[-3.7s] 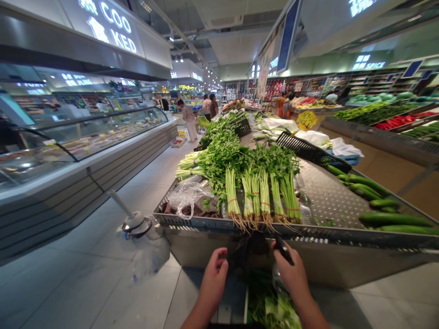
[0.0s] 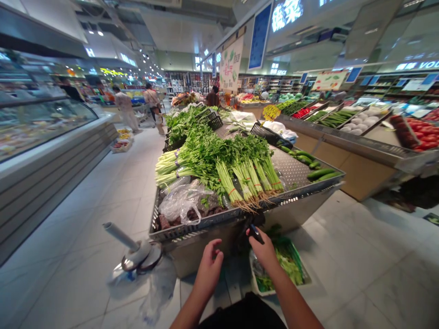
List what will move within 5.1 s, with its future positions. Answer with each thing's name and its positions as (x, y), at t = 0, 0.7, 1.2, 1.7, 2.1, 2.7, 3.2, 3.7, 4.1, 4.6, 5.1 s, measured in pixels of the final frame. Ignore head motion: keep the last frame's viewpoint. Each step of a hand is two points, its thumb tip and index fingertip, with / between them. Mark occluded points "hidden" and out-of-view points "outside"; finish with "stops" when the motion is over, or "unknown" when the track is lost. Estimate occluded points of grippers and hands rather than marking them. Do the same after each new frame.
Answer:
clear spray bottle with black trigger: (256, 250) (255, 251) (254, 252) (262, 244) (269, 237) (276, 231) (287, 227) (295, 227) (295, 231) (295, 237) (299, 235)
left hand: (222, 251)/(221, 241) (223, 252)/(222, 242) (224, 250)/(222, 241) (224, 248)/(222, 239) (230, 246)/(229, 237) (247, 238)/(243, 230) (257, 234)/(252, 230) (266, 234)/(259, 230) (269, 234)/(263, 229) (272, 238)/(266, 232) (272, 241)/(267, 235)

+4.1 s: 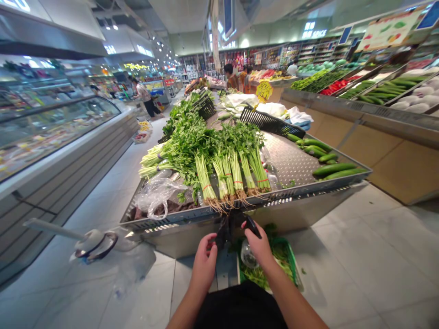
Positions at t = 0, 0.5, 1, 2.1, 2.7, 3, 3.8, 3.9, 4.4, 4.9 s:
clear spray bottle with black trigger: (250, 244) (247, 251) (253, 250) (256, 250) (254, 251) (262, 241) (254, 252) (254, 248) (254, 253) (256, 248)
left hand: (216, 244)/(216, 235) (217, 249)/(217, 240) (216, 252)/(217, 243) (218, 253)/(219, 243) (218, 252)/(220, 241) (218, 249)/(219, 240) (221, 253)/(221, 243) (220, 254)/(221, 243) (222, 253)/(222, 243) (218, 254)/(220, 244)
right hand: (247, 230)/(243, 228) (243, 236)/(239, 234) (249, 236)/(246, 232) (253, 236)/(249, 232) (250, 236)/(246, 234) (259, 228)/(254, 226) (251, 235)/(247, 233) (252, 235)/(248, 231) (251, 237)/(247, 235) (253, 234)/(250, 231)

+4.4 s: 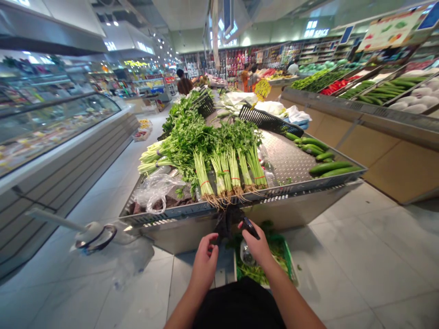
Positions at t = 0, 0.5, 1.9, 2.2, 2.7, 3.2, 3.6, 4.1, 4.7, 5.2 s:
clear spray bottle with black trigger: (248, 244) (250, 240) (219, 227) (197, 238) (188, 244) (193, 246) (204, 240) (205, 241) (205, 241) (201, 242)
left hand: (217, 245)/(218, 236) (214, 245)/(215, 236) (169, 240)/(175, 230) (159, 244)/(166, 234) (155, 247)/(162, 236) (155, 248)/(163, 237) (151, 250)/(159, 239) stops
right hand: (246, 230)/(241, 228) (248, 227)/(245, 224) (216, 215)/(218, 211) (197, 223)/(198, 218) (190, 228)/(191, 224) (194, 231)/(196, 227) (202, 227)/(205, 221) (205, 227)/(207, 221) (204, 229)/(206, 223) (200, 228)/(203, 223)

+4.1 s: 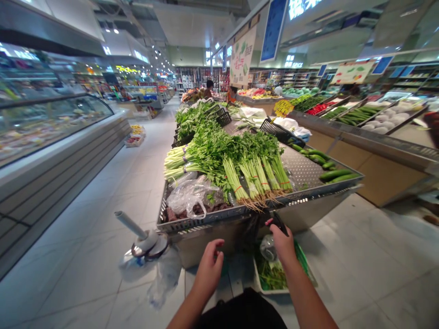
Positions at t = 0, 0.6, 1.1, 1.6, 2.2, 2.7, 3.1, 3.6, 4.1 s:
clear spray bottle with black trigger: (272, 239) (273, 239) (269, 240) (266, 242) (274, 239) (272, 242) (261, 244) (260, 240) (268, 238)
left hand: (222, 252)/(224, 241) (223, 253)/(225, 242) (222, 252)/(224, 241) (223, 253)/(225, 242) (225, 251)/(225, 240) (225, 253)/(226, 242) (225, 253)/(226, 242) (227, 250)/(227, 239) (238, 244)/(237, 233)
right hand: (270, 226)/(266, 221) (270, 227)/(266, 223) (266, 227)/(263, 223) (264, 228)/(260, 224) (271, 225)/(268, 222) (269, 228)/(266, 225) (260, 230)/(257, 226) (258, 226)/(255, 223) (266, 224)/(262, 223)

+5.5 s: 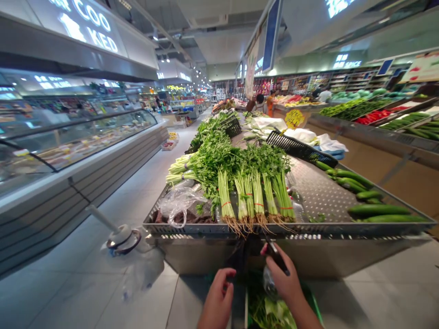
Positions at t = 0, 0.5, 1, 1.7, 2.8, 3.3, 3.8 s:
clear spray bottle with black trigger: (273, 273) (270, 273) (266, 271) (271, 276) (272, 285) (271, 286) (277, 285)
left hand: (232, 284)/(236, 273) (233, 291)/(238, 276) (231, 296)/(236, 278) (239, 292)/(242, 277) (242, 289)/(242, 281) unknown
right hand: (265, 256)/(262, 253) (262, 256)/(260, 253) (257, 258)/(256, 252) (262, 261)/(260, 252) (267, 268)/(261, 262) (266, 268)/(261, 265) (272, 266)/(267, 264)

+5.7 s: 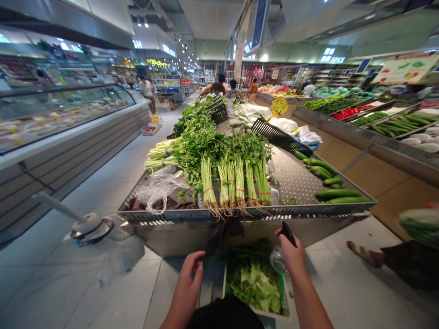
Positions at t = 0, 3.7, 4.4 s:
clear spray bottle with black trigger: (282, 250) outside (396, 211)
left hand: (202, 262)/(204, 254) outside (376, 228)/(350, 226)
right hand: (280, 234)/(277, 232) outside (385, 204)/(376, 204)

